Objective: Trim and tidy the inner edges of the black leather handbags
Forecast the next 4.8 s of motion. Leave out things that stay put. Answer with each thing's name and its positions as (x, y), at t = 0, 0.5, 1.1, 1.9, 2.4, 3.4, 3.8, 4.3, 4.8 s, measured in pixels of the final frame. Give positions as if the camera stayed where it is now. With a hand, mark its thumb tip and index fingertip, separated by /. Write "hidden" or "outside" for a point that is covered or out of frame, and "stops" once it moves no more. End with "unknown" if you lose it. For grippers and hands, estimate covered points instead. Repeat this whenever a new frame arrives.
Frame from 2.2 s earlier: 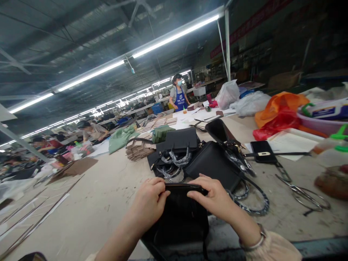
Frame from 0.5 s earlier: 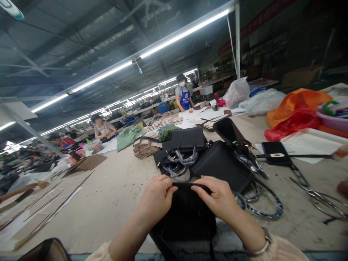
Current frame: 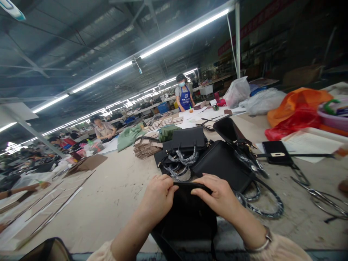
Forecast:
black leather handbag: (186, 216) (186, 216) (185, 216) (177, 218) (178, 219) (184, 230) (178, 232) (177, 232) (177, 234)
left hand: (175, 186)/(173, 194) (174, 186)/(173, 195) (175, 186)/(172, 194) (166, 187)/(164, 194) (166, 185)/(162, 193) (180, 191)/(177, 198) (170, 194)/(170, 199) (167, 189)/(166, 195) (167, 190)/(168, 197)
right hand: (193, 190)/(191, 186) (188, 188)/(188, 188) (188, 194)/(187, 182) (184, 186)/(183, 187) (185, 185)/(185, 187) (189, 195)/(191, 195) (185, 191)/(186, 195) (185, 191)/(187, 197) (179, 192)/(180, 197)

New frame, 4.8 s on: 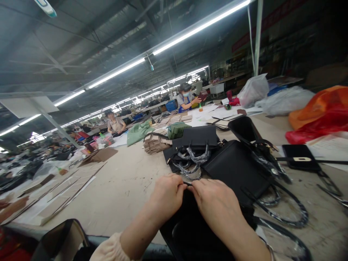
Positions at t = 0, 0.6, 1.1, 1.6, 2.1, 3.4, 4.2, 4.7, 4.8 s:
black leather handbag: (193, 228) (196, 230) (196, 229) (194, 230) (194, 232) (195, 243) outside (188, 234) outside
left hand: (182, 184)/(183, 191) (180, 194)/(178, 197) (184, 191)/(180, 193) (181, 184)/(176, 191) (181, 183)/(178, 189) (170, 216)/(173, 197) (152, 238)/(168, 211) unknown
right hand: (195, 188)/(195, 192) (195, 185)/(197, 192) (195, 186)/(197, 193) (194, 186)/(197, 193) (194, 187)/(197, 194) (191, 186)/(192, 192) (189, 219)/(191, 216) (195, 212)/(199, 213) (197, 210)/(199, 214)

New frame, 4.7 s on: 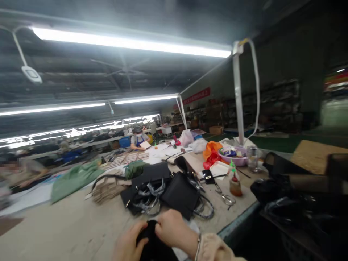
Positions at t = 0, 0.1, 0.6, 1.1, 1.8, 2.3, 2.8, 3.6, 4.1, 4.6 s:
black leather handbag: (157, 246) outside outside outside outside outside outside outside (154, 234) outside
right hand: (160, 224)/(162, 227) (161, 222)/(163, 228) (158, 224)/(162, 233) (159, 224)/(163, 233) (156, 224)/(159, 229) (155, 221)/(158, 226) (153, 225)/(156, 228) (152, 222)/(157, 225) unknown

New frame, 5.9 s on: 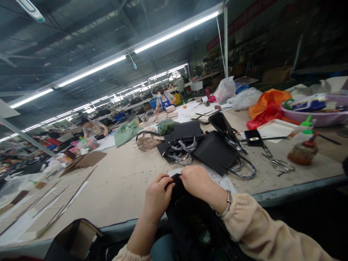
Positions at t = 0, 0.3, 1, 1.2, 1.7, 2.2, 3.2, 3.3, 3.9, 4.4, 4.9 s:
left hand: (171, 183)/(174, 182) (172, 181)/(174, 183) (172, 178)/(174, 181) (170, 179)/(173, 181) (171, 177)/(174, 180) (166, 185)/(175, 181) (168, 181)/(173, 180) (170, 180)/(173, 180) (166, 182)/(172, 179) (169, 180)/(171, 182) (156, 180)/(161, 174)

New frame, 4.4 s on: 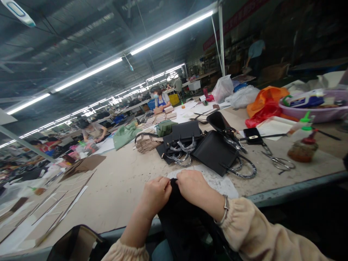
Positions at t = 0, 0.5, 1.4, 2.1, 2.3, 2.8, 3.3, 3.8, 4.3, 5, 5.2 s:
left hand: (168, 183)/(170, 185) (154, 183)/(159, 178) (172, 187)/(172, 178) (170, 183)/(172, 186) (169, 182)/(171, 185) (170, 182)/(172, 185) (169, 188)/(169, 182) (169, 185)/(171, 188) (168, 185)/(168, 192) (166, 187)/(169, 187) (163, 189)/(166, 186)

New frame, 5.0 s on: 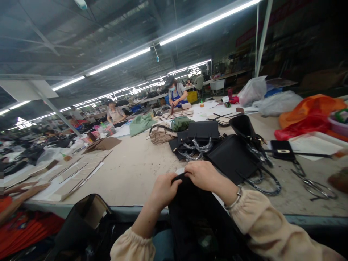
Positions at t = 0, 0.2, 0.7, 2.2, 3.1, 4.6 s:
black leather handbag: (198, 220) (198, 220) (199, 223) (196, 202) (202, 214) (193, 233)
left hand: (179, 181)/(181, 181) (175, 181)/(178, 179) (174, 180)/(174, 181) (178, 176)/(178, 183) (178, 177)/(180, 178) (166, 175)/(170, 180)
right hand: (187, 173)/(189, 175) (187, 173)/(189, 175) (187, 172)/(188, 173) (186, 174)/(186, 178) (183, 175)/(182, 175) (221, 226)/(212, 209)

